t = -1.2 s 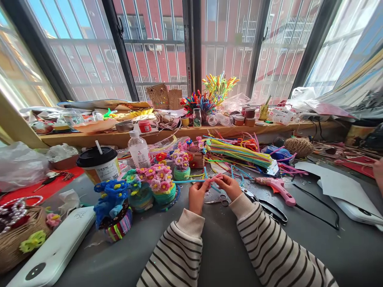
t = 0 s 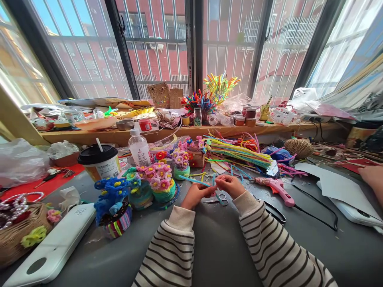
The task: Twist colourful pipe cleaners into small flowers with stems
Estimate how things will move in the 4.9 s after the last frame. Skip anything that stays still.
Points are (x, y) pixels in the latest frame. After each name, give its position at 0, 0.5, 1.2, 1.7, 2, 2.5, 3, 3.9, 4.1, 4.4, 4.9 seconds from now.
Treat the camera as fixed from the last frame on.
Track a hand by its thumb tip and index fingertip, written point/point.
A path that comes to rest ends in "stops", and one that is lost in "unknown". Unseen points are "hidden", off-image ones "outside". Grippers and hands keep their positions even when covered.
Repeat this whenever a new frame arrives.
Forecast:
pink and blue pipe cleaner flower: (214, 187) (208, 182) stops
left hand: (214, 187)/(214, 191) (208, 179)/(208, 184) (210, 180)/(212, 183) (208, 179)/(207, 180) (209, 180)/(208, 181) (210, 181)/(208, 183) (210, 181)/(210, 182) (210, 182)/(209, 183) (210, 182)/(209, 183) (212, 181)/(210, 183) (211, 182)/(214, 180)

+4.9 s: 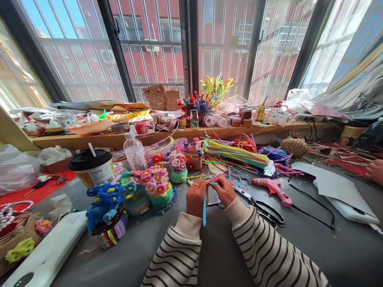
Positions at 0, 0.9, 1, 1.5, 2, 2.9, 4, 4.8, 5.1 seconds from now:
right hand: (210, 182)/(214, 186) (213, 185)/(209, 184) (213, 185)/(209, 185) (211, 182)/(211, 186) (212, 184)/(210, 186) (213, 182)/(214, 186) (218, 178)/(216, 181) (214, 181)/(216, 179) (213, 182)/(213, 179)

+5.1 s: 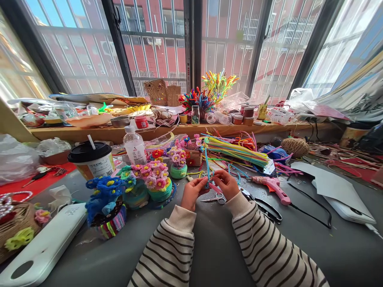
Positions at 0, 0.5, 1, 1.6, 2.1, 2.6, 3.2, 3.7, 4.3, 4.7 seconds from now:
left hand: (208, 180)/(207, 180) (210, 181)/(208, 178) (209, 181)/(207, 180) (209, 181)/(208, 179) (207, 181)/(207, 179) (206, 180)/(206, 179) (209, 182)/(205, 180) (207, 181)/(206, 180) (208, 181)/(199, 177) (210, 182)/(207, 180)
right hand: (213, 178)/(213, 176) (214, 178)/(213, 177) (215, 181)/(213, 181) (214, 180)/(211, 183) (215, 180)/(211, 182) (214, 181)/(209, 183) (212, 179)/(212, 182) (215, 181)/(209, 181) (211, 183)/(211, 184) (212, 182)/(217, 185)

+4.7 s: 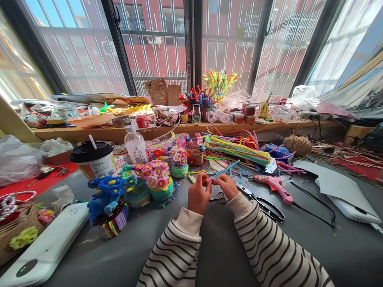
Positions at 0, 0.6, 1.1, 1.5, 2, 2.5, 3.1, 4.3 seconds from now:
left hand: (212, 181)/(208, 180) (206, 178)/(197, 177) (207, 179)/(197, 178) (211, 180)/(205, 179) (210, 179)/(203, 176) (210, 179)/(200, 178) (211, 181)/(201, 179) (213, 183)/(207, 178)
right hand: (214, 181)/(218, 184) (212, 181)/(209, 179) (211, 182)/(209, 183) (213, 178)/(217, 184) (212, 178)/(214, 182) stops

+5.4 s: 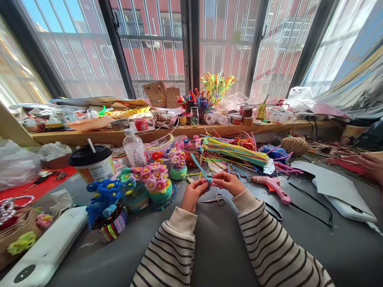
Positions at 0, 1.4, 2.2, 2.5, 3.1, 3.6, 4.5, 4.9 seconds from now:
left hand: (210, 184)/(208, 181) (209, 183)/(204, 181) (208, 181)/(208, 182) (209, 182)/(208, 184) (209, 184)/(206, 181) (209, 184)/(205, 182) (207, 181)/(200, 180) (208, 182)/(200, 180)
right hand: (214, 181)/(213, 179) (215, 178)/(214, 178) (216, 175)/(213, 178) (214, 177)/(214, 178) (214, 178)/(216, 175) (213, 180)/(210, 178) (212, 183)/(207, 183) (211, 181)/(211, 183)

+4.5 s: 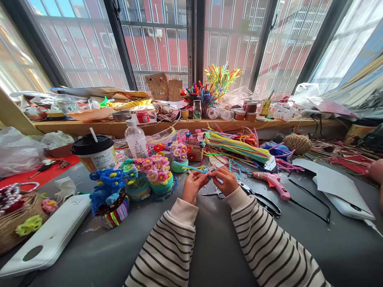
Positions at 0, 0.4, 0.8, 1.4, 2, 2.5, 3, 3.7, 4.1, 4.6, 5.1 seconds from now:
left hand: (208, 175)/(201, 173) (209, 176)/(200, 174) (208, 174)/(197, 172) (208, 175)/(198, 174) (207, 174)/(199, 171) (209, 177)/(208, 176) (208, 173)/(196, 170) (209, 174)/(197, 172) (207, 173)/(196, 170) (209, 174)/(198, 169) (212, 176)/(209, 173)
right hand: (213, 176)/(208, 177) (212, 174)/(212, 177) (212, 173)/(210, 174) (214, 175)/(210, 175) (210, 174)/(211, 176) (212, 175)/(216, 178) (212, 172)/(209, 175) (212, 173)/(213, 176) stops

